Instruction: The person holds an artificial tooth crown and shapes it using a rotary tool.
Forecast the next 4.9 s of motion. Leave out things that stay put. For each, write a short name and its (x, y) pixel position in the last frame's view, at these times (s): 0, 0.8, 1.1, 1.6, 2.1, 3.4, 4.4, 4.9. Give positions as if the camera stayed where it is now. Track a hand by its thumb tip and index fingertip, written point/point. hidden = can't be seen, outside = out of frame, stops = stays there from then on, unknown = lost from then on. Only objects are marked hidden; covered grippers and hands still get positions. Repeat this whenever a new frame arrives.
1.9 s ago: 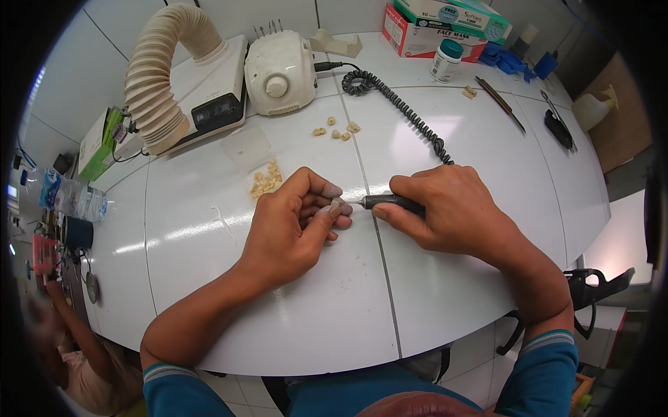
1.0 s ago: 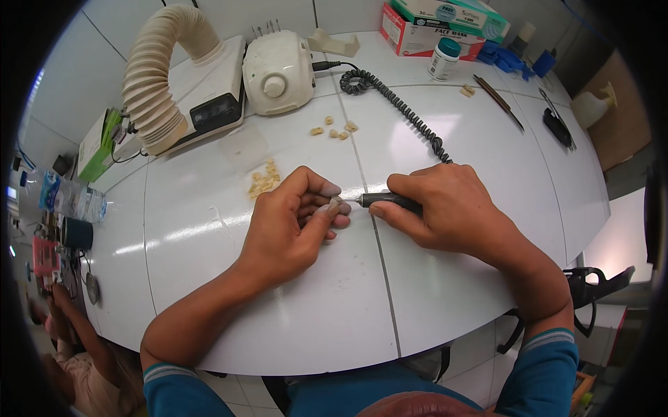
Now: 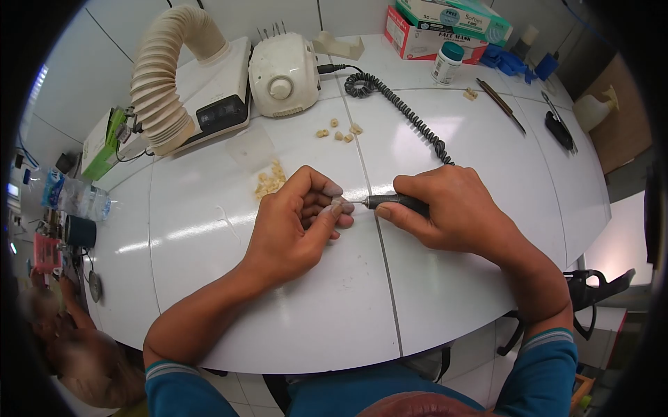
black rotary tool handpiece: (402, 201) (418, 171) (414, 174) (410, 183) (401, 200) (396, 208) stops
small ivory tooth crown: (338, 201) hidden hidden hidden (331, 201) (336, 215) (335, 213) (331, 207)
left hand: (337, 207)/(336, 194) (330, 225)/(339, 204) (331, 216)/(335, 199) (327, 216)/(331, 197) (327, 215)/(334, 190) (333, 222)/(327, 208) (336, 221)/(326, 208) (338, 221)/(317, 211)
right hand: (384, 211)/(413, 209) (396, 173)/(424, 186) (395, 179)/(425, 186) (392, 195)/(420, 186) (383, 216)/(411, 196) (381, 225)/(406, 205) stops

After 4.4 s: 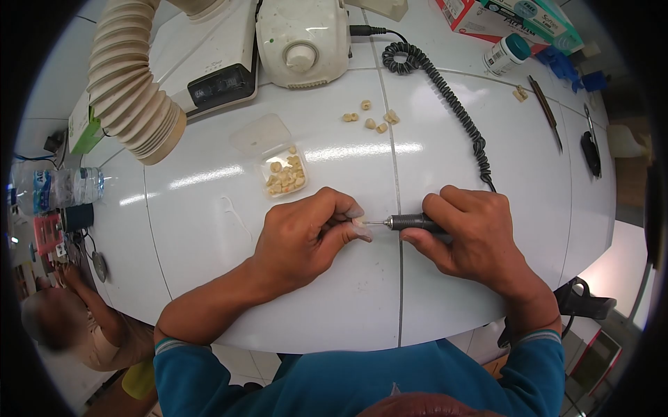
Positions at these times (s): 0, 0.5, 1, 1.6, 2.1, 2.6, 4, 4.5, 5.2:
left hand: (359, 229)/(349, 215) (361, 230)/(341, 223) (362, 236)/(339, 228) stops

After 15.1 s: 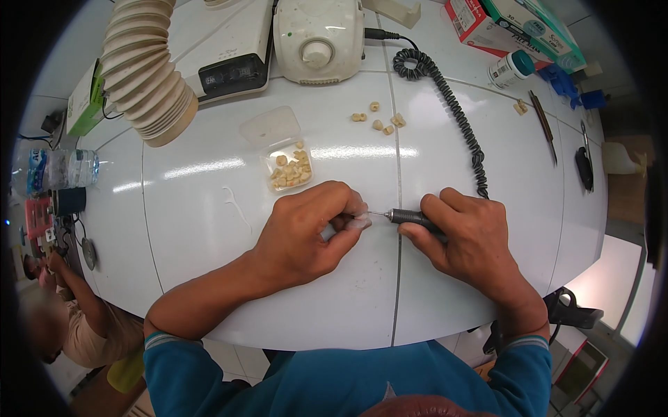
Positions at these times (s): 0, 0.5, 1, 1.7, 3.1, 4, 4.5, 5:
left hand: (356, 227)/(354, 213) (356, 227)/(354, 213) (356, 227)/(354, 214) (356, 228)/(353, 214) (356, 228)/(354, 214) (355, 228)/(351, 214) (360, 225)/(358, 194) (356, 225)/(360, 189)

